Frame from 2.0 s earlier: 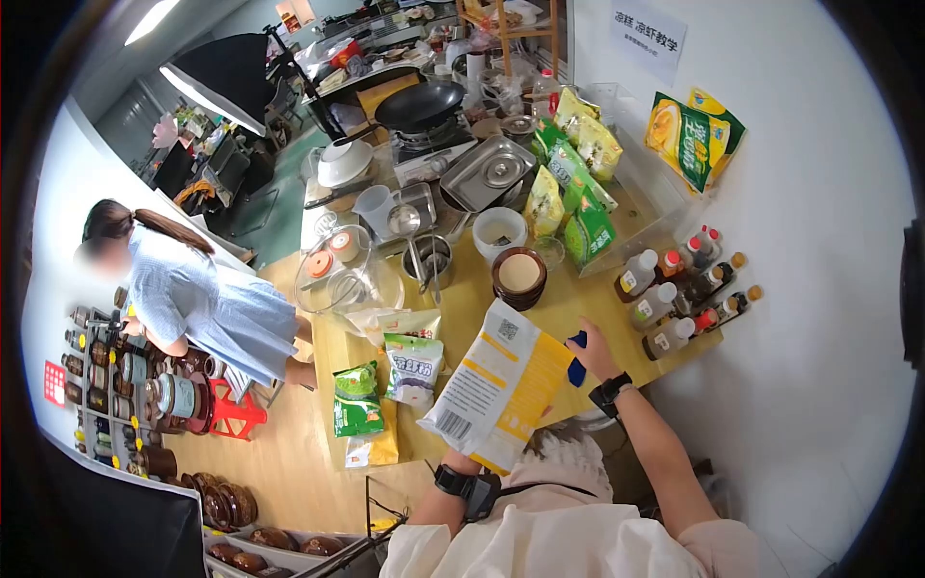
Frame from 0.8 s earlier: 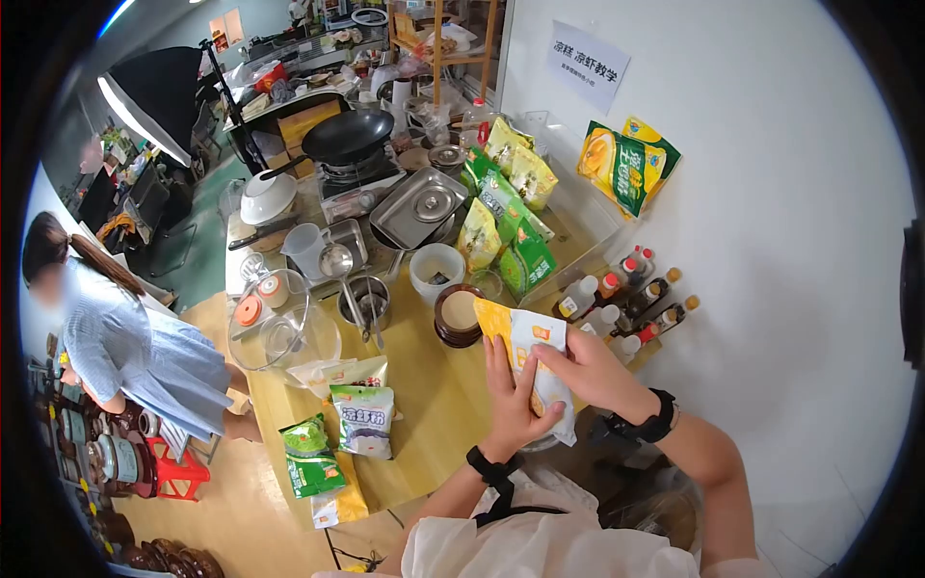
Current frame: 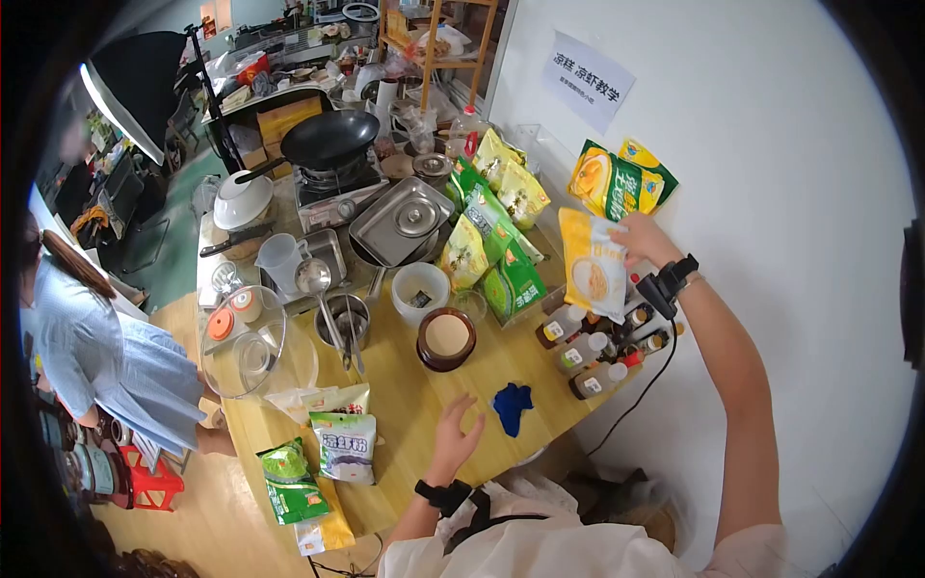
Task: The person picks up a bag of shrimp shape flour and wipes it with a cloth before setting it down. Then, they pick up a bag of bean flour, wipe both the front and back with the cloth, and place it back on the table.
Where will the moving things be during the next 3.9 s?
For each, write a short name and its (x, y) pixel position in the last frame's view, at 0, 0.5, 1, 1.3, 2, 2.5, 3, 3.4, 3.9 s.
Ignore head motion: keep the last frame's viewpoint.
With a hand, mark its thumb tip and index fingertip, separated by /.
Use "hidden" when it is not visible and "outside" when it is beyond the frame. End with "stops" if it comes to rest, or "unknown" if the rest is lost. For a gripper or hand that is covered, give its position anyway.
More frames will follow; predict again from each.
yellow and white flour bag: (594, 264) (551, 202) (539, 222) stops
green and white shrimp shape flour bag: (344, 447) (344, 447) (344, 447) (344, 447) (344, 447) (347, 444) (350, 443) (363, 450) (388, 457)
left hand: (483, 419)/(473, 398) (426, 434)/(421, 422) (405, 447)/(401, 439) (405, 458)/(402, 448) (393, 472)/(389, 463) (354, 472)/(342, 466) (349, 459)/(317, 444) (360, 465)/(334, 453) (386, 468)/(369, 457)
right hand: (611, 235)/(617, 236) (575, 194)/(576, 195) (557, 228)/(556, 230) (549, 220)/(557, 216) (555, 214)/(564, 211) (548, 334)/(544, 329) (498, 463)/(497, 459) (511, 469)/(510, 464) (516, 445)/(515, 430)

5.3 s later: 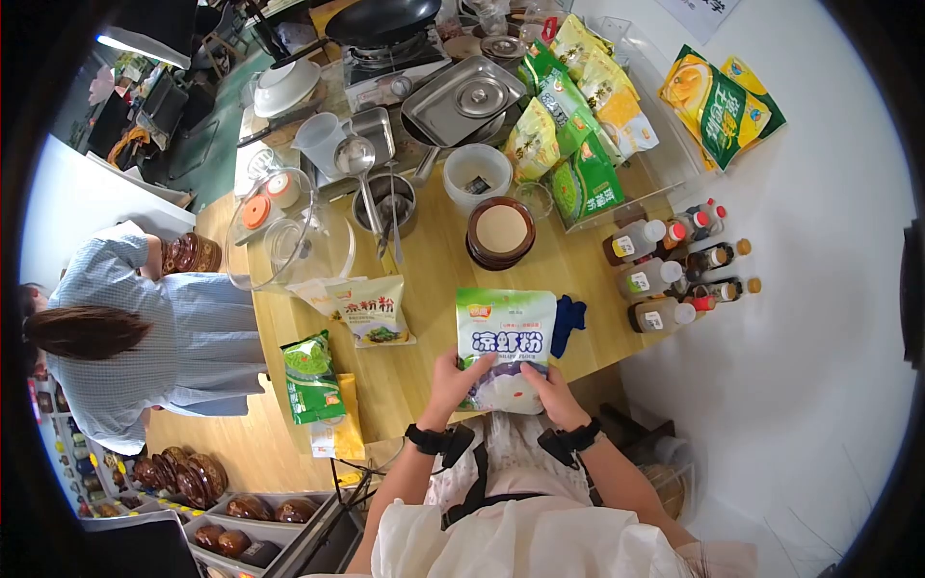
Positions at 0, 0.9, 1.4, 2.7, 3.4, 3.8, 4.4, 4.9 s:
green and white shrimp shape flour bag: (504, 350) (489, 338) (465, 330) (481, 336) (533, 353) (570, 373) (571, 380) (583, 393)
blue cloth: (568, 321) (568, 321) (558, 321) (586, 325) (525, 409) (548, 421) (553, 431) (572, 429)
left hand: (490, 354)/(485, 351) (500, 384)/(499, 356) (460, 345)/(483, 329) (522, 389)/(520, 355) (490, 378)/(525, 366) (531, 413)/(560, 392) (527, 403)/(563, 389) (553, 417)/(575, 391)
right hand: (522, 368)/(515, 361) (508, 360)/(496, 361) (554, 325)/(573, 302) (588, 333)/(613, 311) (540, 465)/(527, 463) (565, 478)/(557, 475) (572, 486)/(569, 484) (585, 485)/(590, 481)

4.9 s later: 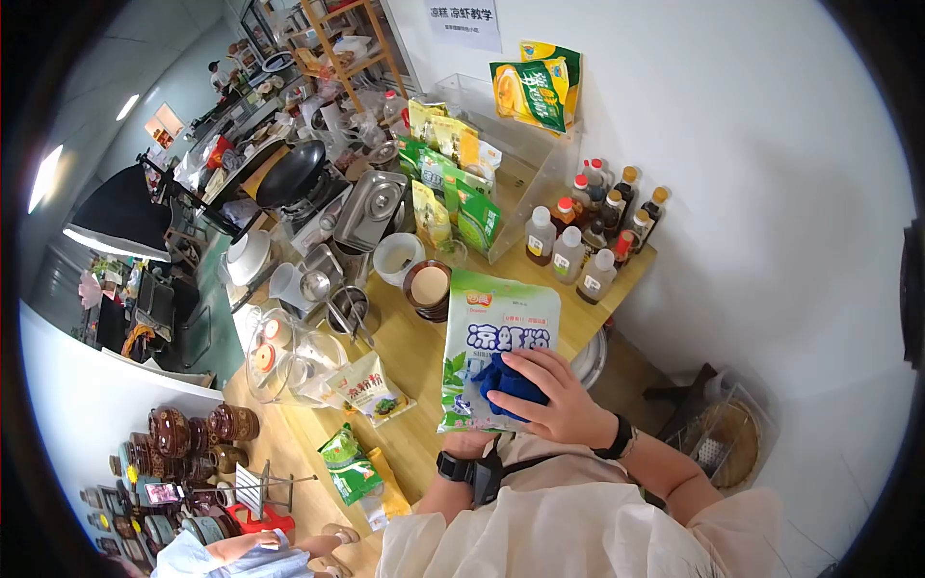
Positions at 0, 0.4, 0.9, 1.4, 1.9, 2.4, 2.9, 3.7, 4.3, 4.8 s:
blue cloth: (510, 386) (526, 370) (540, 345) (526, 317) (522, 311) (559, 319) (566, 308) (501, 315) (530, 325) (527, 330)
left hand: (475, 377)/(492, 354) (509, 395)/(508, 364) unknown
right hand: (521, 416)/(492, 397) (532, 404)/(509, 378) (543, 375)/(526, 344) (533, 345)/(512, 312) (534, 340)/(507, 311) (574, 344)/(547, 321) (578, 334)/(554, 309) (520, 350)/(482, 317) (550, 357)/(516, 327) (547, 365)/(517, 331)

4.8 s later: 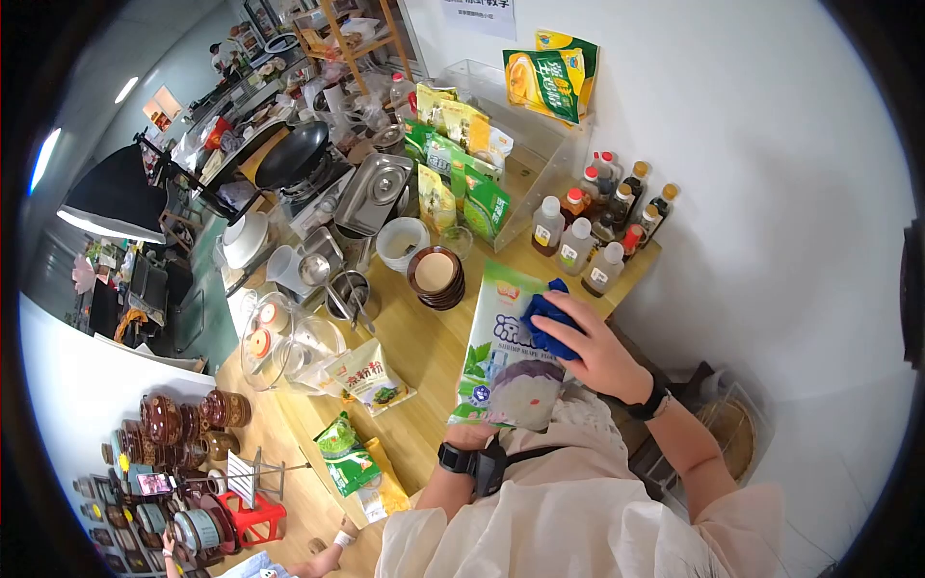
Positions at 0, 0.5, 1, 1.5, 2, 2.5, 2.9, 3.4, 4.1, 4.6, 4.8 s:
green and white shrimp shape flour bag: hidden (509, 333) (516, 330) (512, 336) (518, 343) (530, 357) stops
blue cloth: (551, 321) (499, 373) (491, 372) (509, 330) (533, 309) (522, 311) (534, 316) (555, 315) (564, 314) (576, 304) (583, 297)
right hand: (563, 358)/(537, 322) (505, 418)/(472, 398) (504, 429)/(475, 418) (512, 376)/(490, 351) (530, 349)/(515, 316) (517, 358)/(500, 319) (529, 357)/(515, 316) (547, 354)/(540, 315) (556, 348)/(554, 309) (570, 329)/(569, 293) (578, 317)/(584, 281)

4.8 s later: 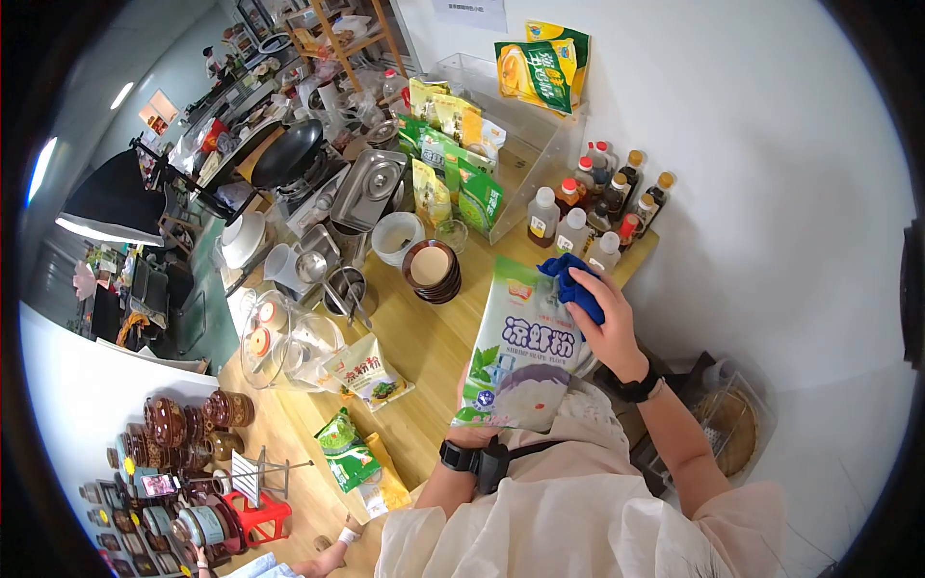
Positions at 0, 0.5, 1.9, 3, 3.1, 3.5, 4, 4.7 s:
green and white shrimp shape flour bag: (525, 347) (530, 349) (511, 338) (484, 332) (481, 332) (472, 328) (464, 330) (478, 337)
blue cloth: (574, 288) (603, 270) (531, 346) (477, 389) (492, 386) (522, 378) (529, 375) (468, 387)
left hand: (515, 392)/(504, 361) (511, 391)/(502, 363) (494, 372)/(493, 347) (481, 366)/(501, 347) (474, 364)/(499, 345) (441, 344)/(472, 320) (435, 341)/(461, 318) (452, 360)/(481, 343)
right hand: (570, 308)/(574, 271) (606, 271)/(617, 244) (530, 383)/(519, 337) (497, 426)/(464, 418) (506, 424)/(471, 414) (537, 409)/(508, 404) (544, 410)/(515, 399) (496, 426)/(460, 418)

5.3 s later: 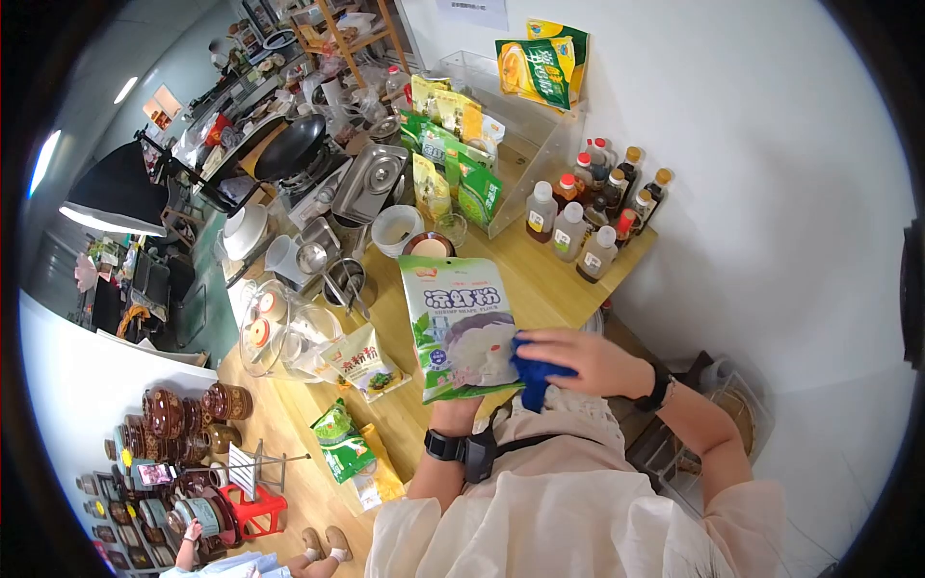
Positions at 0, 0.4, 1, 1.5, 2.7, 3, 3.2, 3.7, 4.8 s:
green and white shrimp shape flour bag: (461, 327) (476, 329) hidden hidden (491, 337) (491, 338) (490, 338) (472, 331) (472, 330)
blue cloth: (538, 370) (557, 291) (481, 375) (475, 376) (477, 327) (488, 295) (503, 285) (513, 323) (513, 329)
left hand: (427, 334)/(462, 312) (447, 331)/(483, 308) unknown
right hand: (548, 380)/(523, 353) (560, 313)/(558, 268) (492, 431)/(458, 408) (498, 414)/(458, 405) (485, 372)/(452, 351) (489, 333)/(463, 304) (502, 314)/(479, 283) (516, 355)/(498, 324) (514, 353)/(496, 326)

